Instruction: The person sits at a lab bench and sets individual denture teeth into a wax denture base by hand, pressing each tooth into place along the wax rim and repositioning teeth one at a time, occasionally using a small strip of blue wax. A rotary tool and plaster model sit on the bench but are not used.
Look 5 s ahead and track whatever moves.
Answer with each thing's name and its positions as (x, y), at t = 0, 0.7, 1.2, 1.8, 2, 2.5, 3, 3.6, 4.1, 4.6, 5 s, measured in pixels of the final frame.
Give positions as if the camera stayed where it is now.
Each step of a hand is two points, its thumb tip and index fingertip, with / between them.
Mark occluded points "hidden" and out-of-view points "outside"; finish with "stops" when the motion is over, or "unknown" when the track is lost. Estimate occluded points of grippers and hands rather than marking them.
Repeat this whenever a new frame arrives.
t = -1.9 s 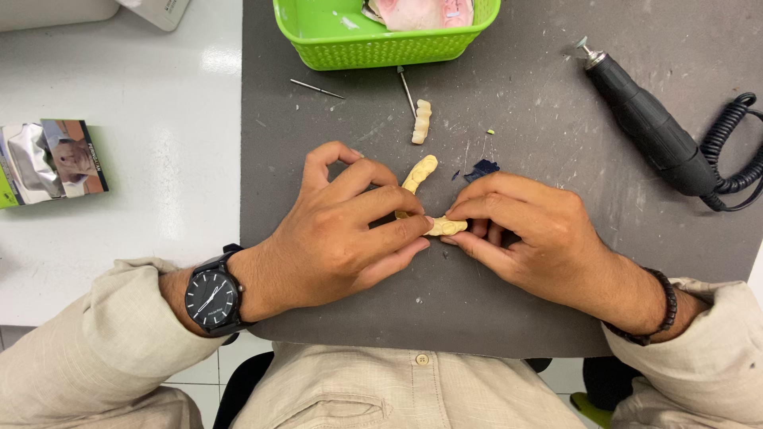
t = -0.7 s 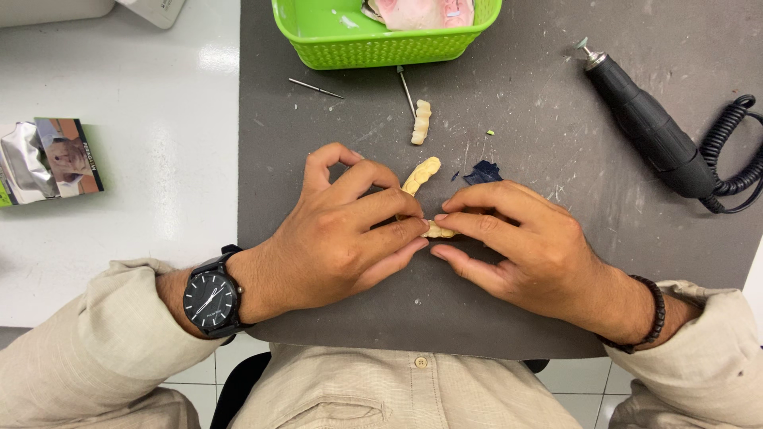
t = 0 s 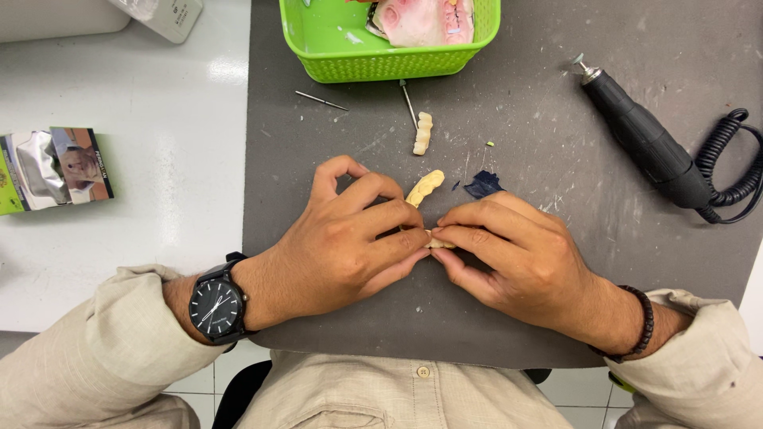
yellow dental arch model: (416, 195) (417, 195) (414, 199) (416, 193) (416, 192) (418, 191) (421, 192) (437, 236) (419, 209) (430, 222) (432, 222)
single ivory denture tooth: (438, 241) (434, 241) (435, 236) (526, 153) stops
left hand: (419, 262)/(424, 241) (418, 259)/(424, 244) (413, 262)/(421, 240) (419, 258)/(424, 240) (421, 258)/(426, 240) (424, 258)/(426, 234) (410, 250)/(428, 239) (417, 258)/(425, 229) (412, 229)/(403, 202) (416, 247)/(421, 220) (418, 247)/(425, 226)
right hand: (439, 253)/(441, 234) (440, 254)/(438, 235) (442, 253)/(442, 232) (528, 172)/(530, 140) (451, 249)/(454, 215) (447, 254)/(436, 238) (459, 244)/(468, 222) (516, 172)/(530, 147) (496, 192)/(500, 158) (490, 194)/(486, 159) (507, 176)/(503, 154)

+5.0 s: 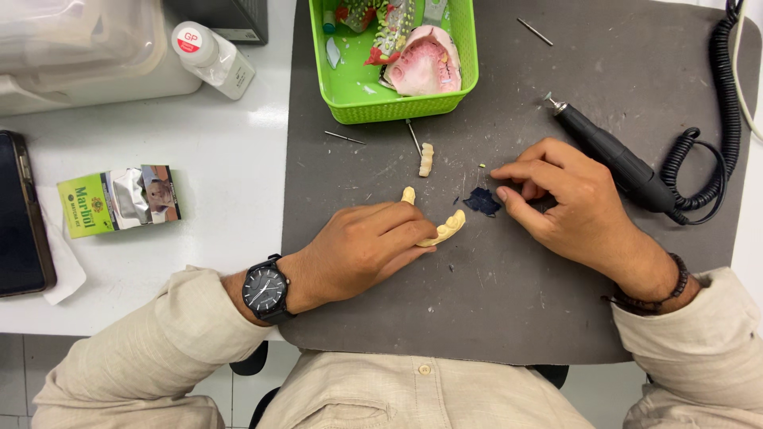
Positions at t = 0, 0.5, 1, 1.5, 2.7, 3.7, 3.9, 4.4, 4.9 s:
yellow dental arch model: (439, 234) (432, 238) (431, 237) (430, 232) (429, 233) (425, 242) (410, 221) (432, 226) (434, 222)
dark blue thin strip: (482, 201) (482, 201) (474, 206) (473, 224) (461, 238) (456, 232) (462, 227) (487, 216) (451, 245)
left hand: (427, 256)/(432, 236) (423, 262)/(428, 237) (413, 255)/(423, 239) (409, 253)/(414, 242) (414, 249)/(441, 217) (414, 260)/(449, 221) (388, 223)/(427, 185) (419, 245)/(423, 230) (434, 260)/(447, 198)
right hand: (503, 193)/(497, 174) (496, 211)/(489, 184) (485, 216)/(484, 196) (485, 224)/(490, 208) (481, 247)/(482, 232) (472, 246)/(485, 231) (479, 237)/(489, 224) (505, 223)/(517, 212) (459, 265)/(479, 242)

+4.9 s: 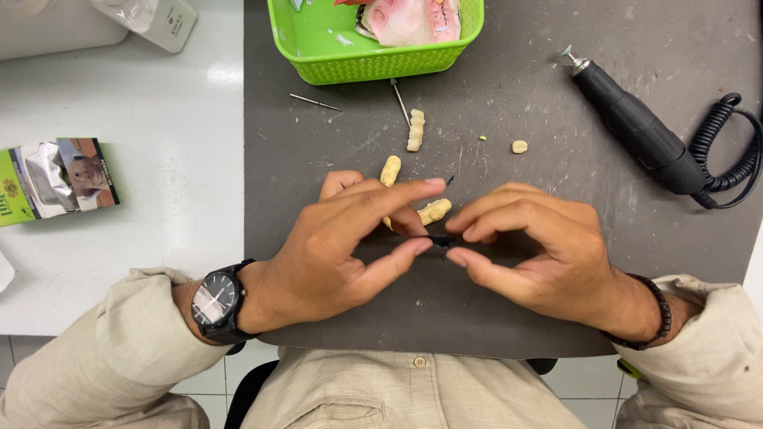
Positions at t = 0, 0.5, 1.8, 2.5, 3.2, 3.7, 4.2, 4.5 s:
yellow dental arch model: (423, 214) (404, 194) (396, 201) stops
dark blue thin strip: (444, 241) (435, 233) (424, 211) (444, 247) (427, 217) (427, 231) stops
single ivory denture tooth: (520, 147) (520, 147) (509, 154) (463, 253) (451, 236) (437, 245) (437, 244) (444, 240)
left hand: (424, 250)/(440, 180) (410, 235)/(415, 218) (396, 220)/(402, 206) (421, 251)/(421, 234) (405, 235)/(403, 216) (409, 250)/(408, 235) (411, 241)/(408, 228) (407, 241)/(399, 230)
right hand: (452, 253)/(476, 230) (450, 256)/(466, 224) (503, 161)/(514, 144) (460, 268)/(454, 229) (453, 248)/(458, 234) (440, 252)/(444, 242) (438, 251)/(446, 238) (445, 248)/(446, 225)

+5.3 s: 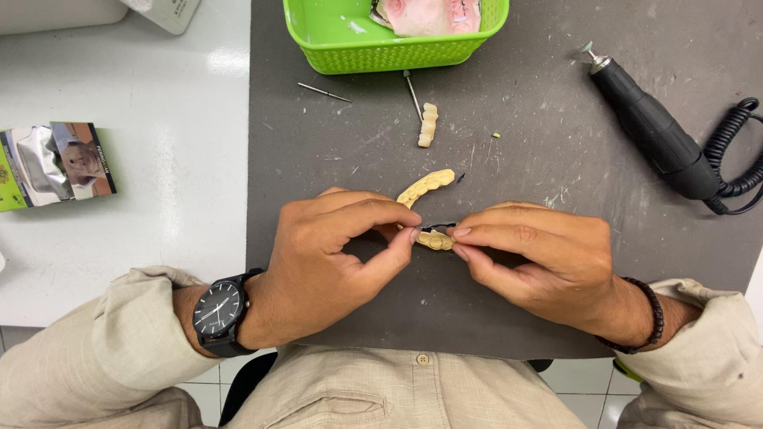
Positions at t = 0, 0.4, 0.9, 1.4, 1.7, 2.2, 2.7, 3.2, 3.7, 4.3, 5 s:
yellow dental arch model: (407, 199) (407, 199) (407, 199) (407, 199) (407, 199) (407, 199) (417, 207) (419, 212) stops
dark blue thin strip: (436, 226) (438, 214) (423, 191) (423, 190) (419, 186) (397, 168) stops
single ivory denture tooth: (453, 236) (463, 212) (477, 207) (477, 207) (477, 211) (470, 222) (456, 233) (447, 235) (446, 237) (473, 222) (520, 187)
left hand: (410, 233)/(414, 219) (411, 224)/(414, 199) (405, 206)/(404, 180) (404, 206)/(400, 187) (403, 201)/(398, 179) (397, 190)/(406, 148) (415, 253)/(424, 233) (424, 256)/(431, 232) (424, 257)/(439, 231) (422, 254)/(431, 235) (419, 253)/(431, 237)
right hand: (458, 244)/(464, 228) (465, 222)/(473, 204) (483, 217)/(487, 181) (469, 225)/(478, 193) (477, 217)/(476, 193) (474, 226)/(479, 212) (461, 242)/(468, 222) (448, 244)/(457, 226) (446, 250)/(453, 228) (482, 227)/(487, 200) (532, 184)/(552, 167)

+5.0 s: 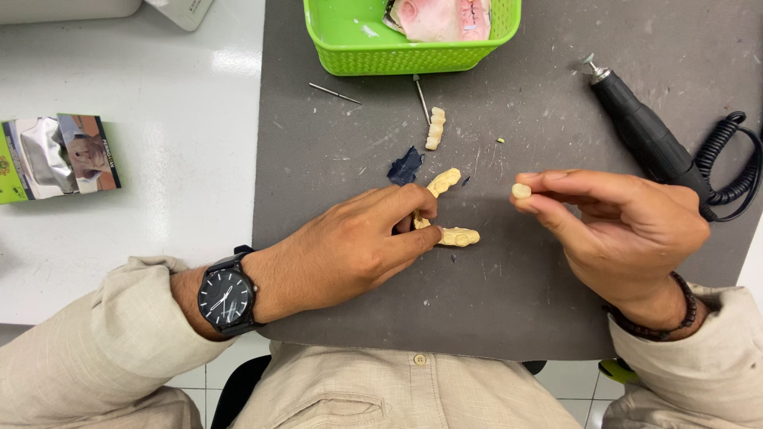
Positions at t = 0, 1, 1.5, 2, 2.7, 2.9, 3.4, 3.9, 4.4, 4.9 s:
yellow dental arch model: (422, 219) (422, 216) (422, 216) (422, 215) (430, 194) (430, 193) (435, 225) (434, 191) (428, 190) (423, 191)
single ivory denture tooth: (521, 191) (454, 237) (454, 238) (451, 241) (455, 240) (451, 238) (457, 221) (455, 229) (454, 238) (447, 226)
left hand: (420, 255)/(433, 239) (425, 257)/(435, 232) (424, 257)/(436, 231) (424, 259)/(434, 236) (423, 259)/(433, 234) (424, 260)/(434, 234) (427, 249)/(441, 214) (430, 263)/(448, 230) (430, 255)/(440, 232) (420, 248)/(436, 229)
right hand: (532, 188)/(551, 172) (459, 247)/(462, 221) (453, 251)/(460, 219) (451, 249)/(457, 223) (452, 256)/(459, 238) (450, 251)/(459, 237) (469, 233)/(476, 203) (467, 242)/(475, 209) (454, 252)/(471, 229) (448, 248)/(453, 219)

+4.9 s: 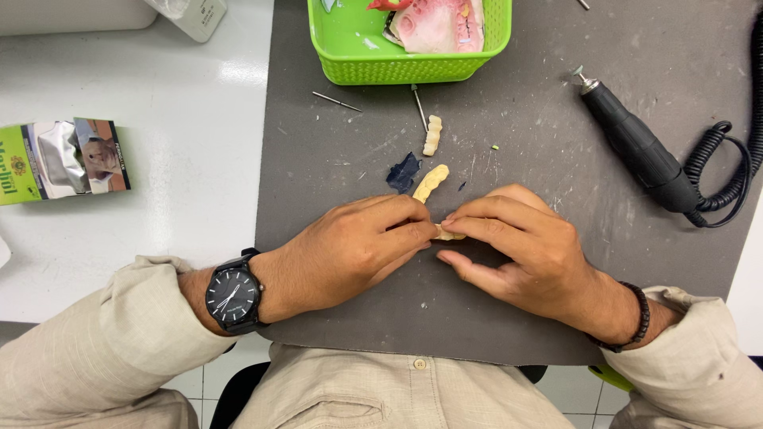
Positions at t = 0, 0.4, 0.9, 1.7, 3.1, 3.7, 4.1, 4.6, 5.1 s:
yellow dental arch model: (421, 195) (425, 197) (425, 200) (423, 199) (423, 194) (416, 186) (412, 176) (421, 188) (421, 188)
single ivory denture tooth: (445, 231) (445, 236) (443, 232) (483, 203) (504, 181) (504, 181) (479, 191) (440, 225) (439, 228)
left hand: (419, 252)/(434, 233) (417, 254)/(431, 239) (416, 260)/(438, 241) (410, 256)/(434, 241) (419, 255)/(432, 240) (411, 249)/(426, 230) (415, 235)/(424, 214) (420, 245)/(442, 210) (417, 247)/(441, 199)
right hand: (446, 253)/(451, 223) (445, 248)/(450, 230) (448, 248)/(453, 235) (476, 205)/(488, 188) (542, 159)/(546, 134) (492, 201)/(508, 165) (480, 201)/(483, 182) (450, 238)/(449, 225) (448, 239)/(449, 227)

